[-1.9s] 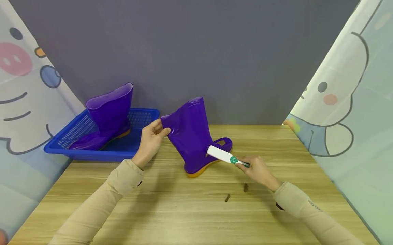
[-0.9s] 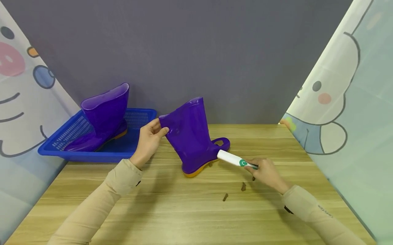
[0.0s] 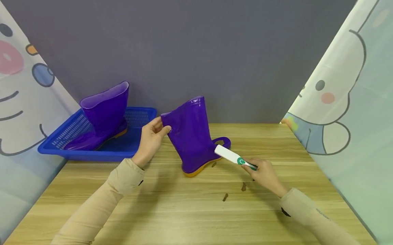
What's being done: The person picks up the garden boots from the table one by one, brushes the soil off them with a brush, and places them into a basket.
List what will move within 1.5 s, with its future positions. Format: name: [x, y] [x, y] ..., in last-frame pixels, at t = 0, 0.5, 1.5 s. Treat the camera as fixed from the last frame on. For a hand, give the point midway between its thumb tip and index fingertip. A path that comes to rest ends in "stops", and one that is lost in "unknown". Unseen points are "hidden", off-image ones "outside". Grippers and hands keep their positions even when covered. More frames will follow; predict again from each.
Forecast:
purple rubber boot: [193, 137] [194, 138] [183, 127]
white brush with green handle: [236, 159] [238, 158] [245, 154]
left hand: [167, 121] [174, 123] [165, 81]
right hand: [244, 166] [247, 167] [254, 163]

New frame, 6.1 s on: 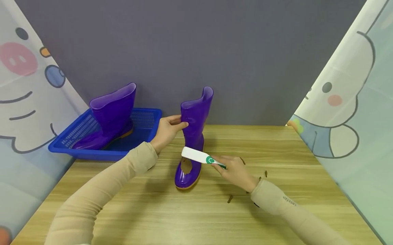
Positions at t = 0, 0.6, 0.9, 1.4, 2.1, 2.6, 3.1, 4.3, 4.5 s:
white brush with green handle: [205, 158] [199, 158] [201, 162] [201, 161] [198, 164] [200, 171] [199, 162] [210, 166] [206, 170]
right hand: [212, 165] [203, 164] [206, 169] [208, 167] [204, 171] [206, 177] [206, 170] [218, 175] [214, 178]

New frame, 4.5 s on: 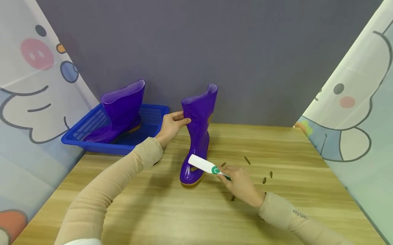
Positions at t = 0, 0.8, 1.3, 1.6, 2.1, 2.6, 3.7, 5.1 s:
white brush with green handle: [211, 167] [218, 177] [222, 177] [227, 172] [229, 169] [237, 168] [236, 164] [211, 129]
left hand: [188, 116] [188, 117] [186, 116] [185, 115] [191, 112] [188, 113] [187, 116] [179, 111]
right hand: [218, 176] [225, 185] [231, 186] [236, 181] [238, 178] [246, 178] [244, 174] [217, 136]

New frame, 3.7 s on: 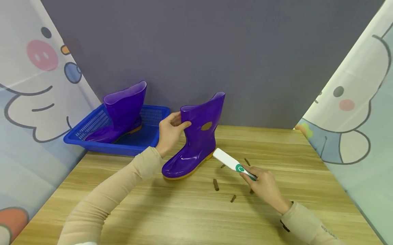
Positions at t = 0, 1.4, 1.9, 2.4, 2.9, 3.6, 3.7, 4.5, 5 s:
white brush with green handle: [235, 165] [211, 131] [216, 131] [213, 126] [215, 129] [221, 129] [218, 128] [216, 130] [222, 132]
left hand: [187, 117] [180, 112] stops
right hand: [244, 174] [217, 137] [223, 138] [220, 133] [221, 135] [227, 136] [225, 136] [223, 136] [229, 137]

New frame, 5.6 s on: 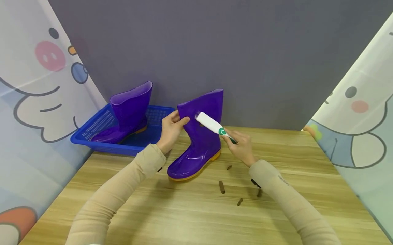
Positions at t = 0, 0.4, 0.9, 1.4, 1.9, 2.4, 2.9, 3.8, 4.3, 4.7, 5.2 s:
white brush with green handle: [217, 128] [222, 130] [224, 132] [232, 134] [220, 129] [222, 132] [227, 136] [225, 132] [233, 135] [221, 130] [227, 135]
right hand: [225, 134] [229, 137] [231, 138] [239, 140] [227, 136] [229, 139] [235, 141] [232, 139] [240, 141] [229, 137] [234, 141]

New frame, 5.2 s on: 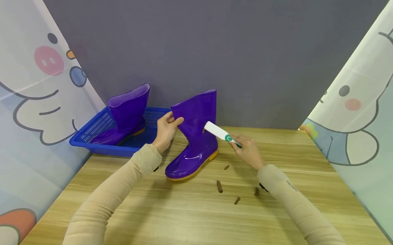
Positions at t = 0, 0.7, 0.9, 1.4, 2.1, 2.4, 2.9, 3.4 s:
purple rubber boot: [196, 136] [197, 137] [198, 137] [197, 136] [196, 136] [199, 137] [201, 134] [201, 113]
white brush with green handle: [223, 135] [235, 137] [225, 135] [235, 140] [239, 135] [245, 142] [251, 150] [255, 150]
left hand: [181, 113] [181, 114] [182, 115] [182, 114] [180, 112] [185, 114] [197, 108] [189, 77]
right hand: [231, 141] [242, 144] [233, 142] [242, 147] [247, 142] [252, 150] [260, 159] [263, 158]

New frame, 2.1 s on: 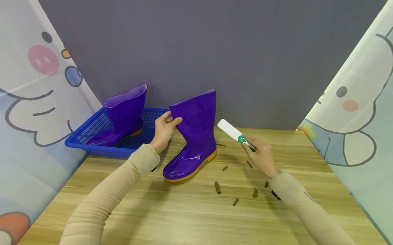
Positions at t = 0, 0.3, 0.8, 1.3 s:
purple rubber boot: [195, 137] [197, 138] [200, 135] [200, 114]
white brush with green handle: [238, 136] [244, 143] [250, 151] [253, 151]
left hand: [178, 113] [183, 114] [196, 109] [187, 77]
right hand: [245, 143] [251, 151] [259, 160] [262, 159]

